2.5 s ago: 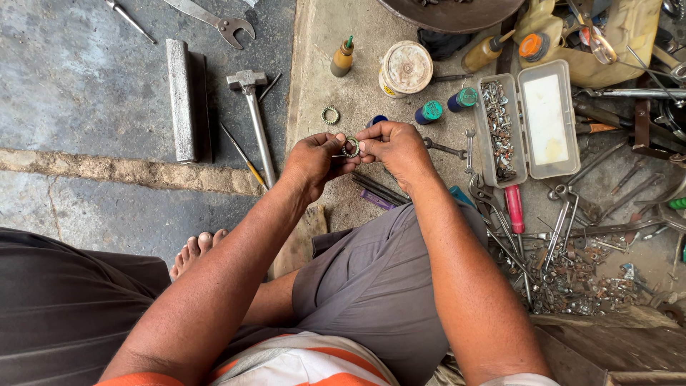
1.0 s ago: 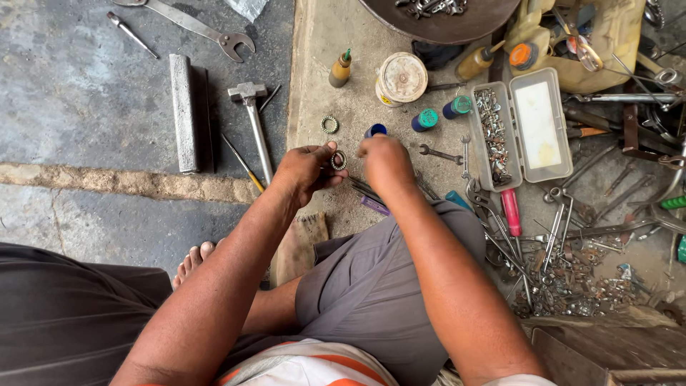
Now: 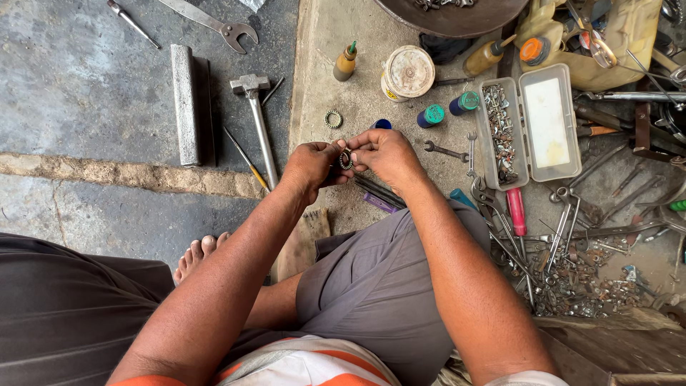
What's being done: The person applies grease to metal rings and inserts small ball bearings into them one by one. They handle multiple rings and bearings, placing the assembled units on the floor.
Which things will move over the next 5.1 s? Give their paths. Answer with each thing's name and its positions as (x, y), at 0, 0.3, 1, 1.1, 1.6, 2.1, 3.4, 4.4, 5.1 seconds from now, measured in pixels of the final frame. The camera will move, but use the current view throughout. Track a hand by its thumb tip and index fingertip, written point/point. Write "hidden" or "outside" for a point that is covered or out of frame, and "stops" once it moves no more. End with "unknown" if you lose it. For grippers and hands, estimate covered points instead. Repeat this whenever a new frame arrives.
left hand: (340, 139)/(344, 154) (340, 139)/(342, 154) (339, 132)/(344, 147) (337, 130)/(343, 146) (341, 139)/(343, 155) (343, 139)/(344, 157) (337, 128)/(343, 142) (353, 149)/(335, 157) (319, 112)/(315, 119)
right hand: (353, 155)/(349, 146) (355, 153)/(350, 147) (356, 151)/(352, 142) (360, 144)/(352, 140) (365, 150)/(348, 141) (356, 152)/(348, 141) (358, 140)/(351, 130) (358, 115)/(360, 112) (348, 117)/(348, 106)

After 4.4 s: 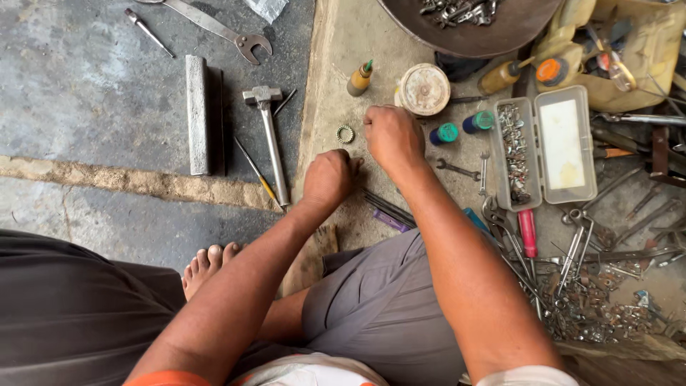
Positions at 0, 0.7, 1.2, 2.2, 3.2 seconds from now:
left hand: (362, 161)/(344, 168) (330, 124)/(325, 130) (315, 129)/(312, 133) (317, 139)/(323, 136) (319, 140)/(327, 137)
right hand: (369, 127)/(370, 124) (359, 129)/(359, 118) stops

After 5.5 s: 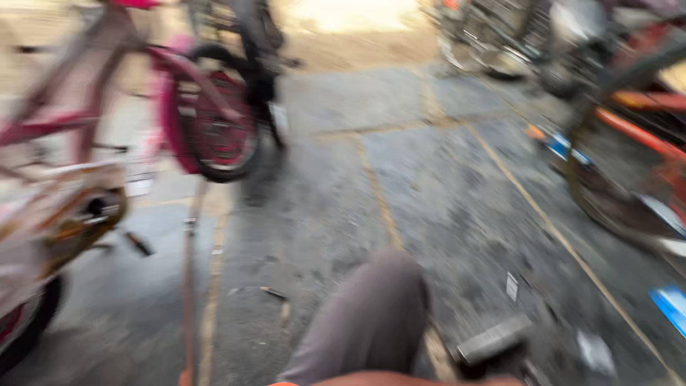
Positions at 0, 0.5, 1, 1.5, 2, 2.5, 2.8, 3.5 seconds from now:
left hand: (511, 369)/(513, 368) outside outside outside outside outside outside outside

